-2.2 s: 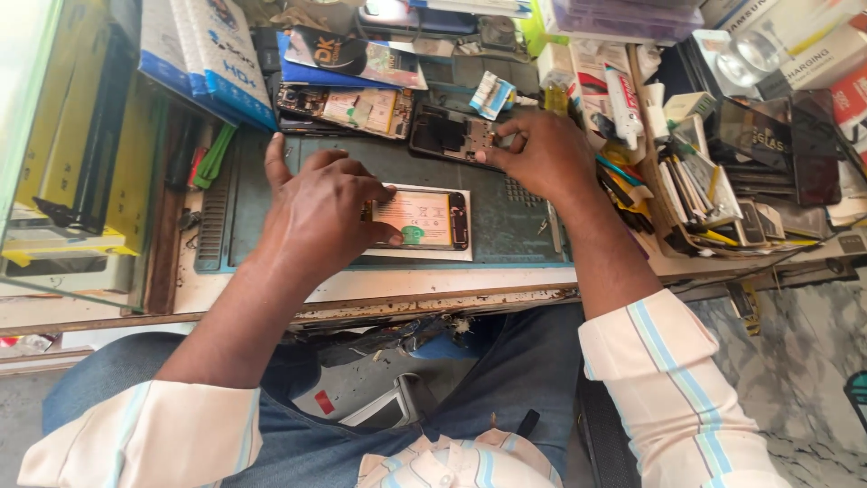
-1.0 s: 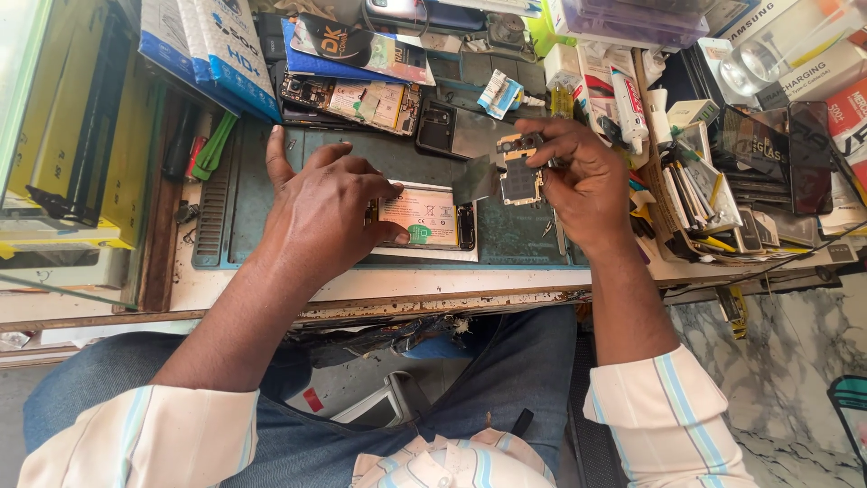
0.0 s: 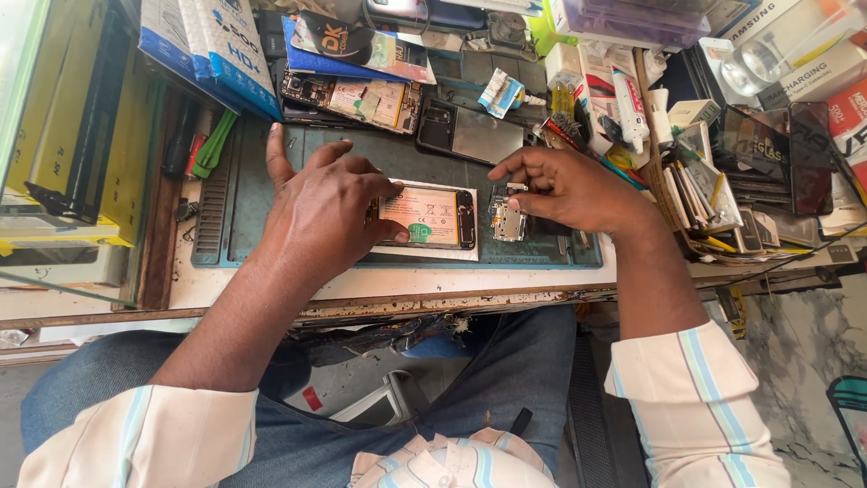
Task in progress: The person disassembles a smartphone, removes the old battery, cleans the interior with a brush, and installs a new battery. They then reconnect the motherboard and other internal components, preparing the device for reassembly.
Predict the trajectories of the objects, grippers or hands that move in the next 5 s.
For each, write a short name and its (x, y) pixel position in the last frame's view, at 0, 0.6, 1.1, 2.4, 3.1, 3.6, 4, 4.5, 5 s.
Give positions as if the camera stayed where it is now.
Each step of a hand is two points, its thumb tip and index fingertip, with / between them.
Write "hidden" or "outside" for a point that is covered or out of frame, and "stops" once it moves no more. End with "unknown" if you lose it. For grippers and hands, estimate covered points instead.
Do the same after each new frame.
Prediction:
black phone mid-frame with shiny foil panel: (471, 134) (471, 134) (475, 134) (457, 152) (470, 162) (471, 166) (475, 162) (473, 160) (436, 158)
left hand: (403, 239)/(394, 195) (406, 237)/(397, 194) (405, 239)/(397, 194) (405, 238)/(396, 195) (404, 235)/(399, 193) (406, 233)/(400, 193) (403, 230)/(400, 192) (392, 216)/(392, 146) (385, 212)/(361, 100)
right hand: (510, 204)/(495, 183) (506, 175)/(509, 140) (497, 178)/(500, 112) (485, 204)/(479, 139) (502, 219)/(506, 146) (496, 225)/(503, 152) (497, 223)/(507, 148) (497, 219)/(505, 145) (477, 206)/(465, 123)

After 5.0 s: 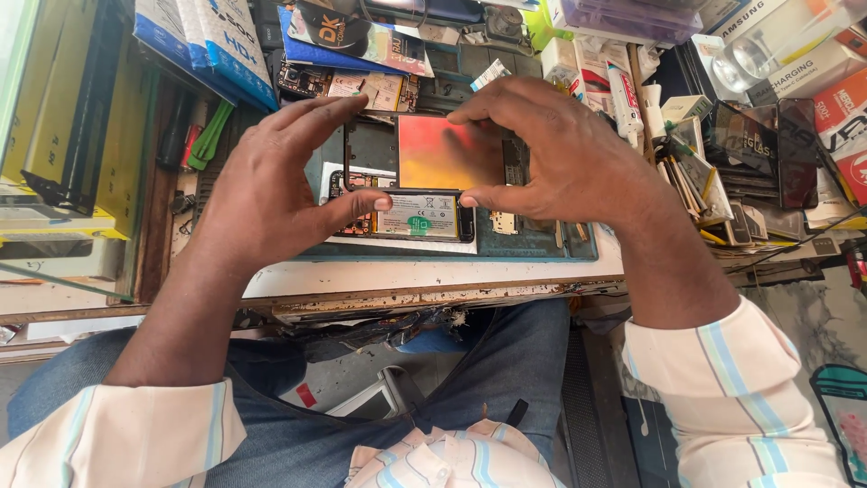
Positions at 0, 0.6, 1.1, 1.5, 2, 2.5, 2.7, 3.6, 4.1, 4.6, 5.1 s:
black phone mid-frame with shiny foil panel: (433, 153) (426, 172) (408, 197) (403, 204) (394, 207) (386, 210) stops
left hand: (381, 208)/(357, 94) (382, 231)/(358, 123) (369, 248)/(361, 142) (361, 251)/(353, 150) (360, 252)/(348, 154) (352, 250)/(345, 163) (353, 249)/(341, 158) (353, 250)/(339, 164) stops
right hand: (473, 202)/(462, 119) (462, 219)/(448, 131) (444, 246)/(423, 175) (439, 250)/(411, 186) (419, 253)/(383, 187) (384, 259)/(354, 206) (382, 257)/(354, 207) (384, 262)/(355, 212) (373, 260)/(352, 212) (375, 258)/(355, 211) (377, 263)/(355, 203)

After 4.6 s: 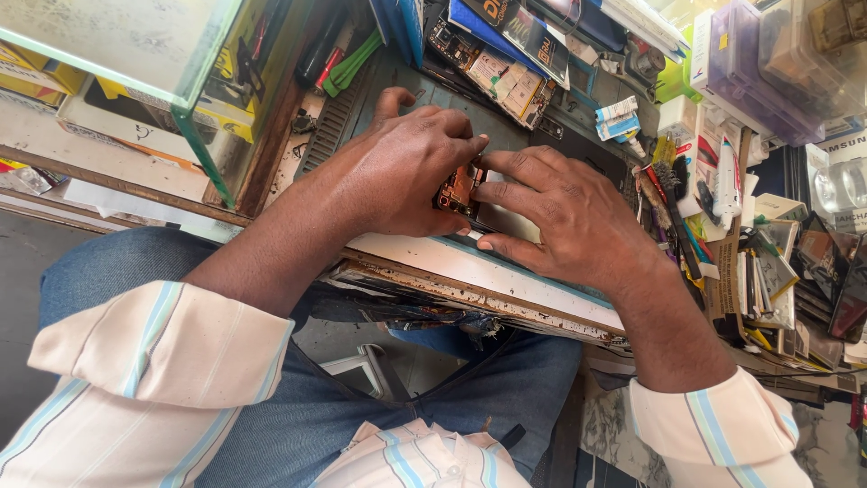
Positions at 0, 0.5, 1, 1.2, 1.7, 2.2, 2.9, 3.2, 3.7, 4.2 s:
black and silver motherboard cover plate with dark flap: (599, 255) (599, 255) (599, 255) (599, 255) (599, 255) (599, 255) (599, 255) (611, 246) (612, 238) (545, 242)
left hand: (457, 229)/(478, 144) (451, 229)/(476, 141) (446, 247)/(464, 202) (448, 251)/(469, 206) (461, 228)/(475, 201) (456, 233)/(471, 193) (451, 240)/(495, 132) (464, 230)/(504, 134) (512, 218)/(523, 190) (524, 230)/(523, 220)
right hand: (482, 245)/(482, 191) (484, 250)/(490, 184) (485, 247)/(506, 194) (485, 246)/(512, 197) (486, 247)/(515, 202) (490, 250)/(521, 208) (607, 263)/(614, 218) (594, 263)/(613, 220) (629, 238)/(640, 210) (559, 243)/(571, 218)

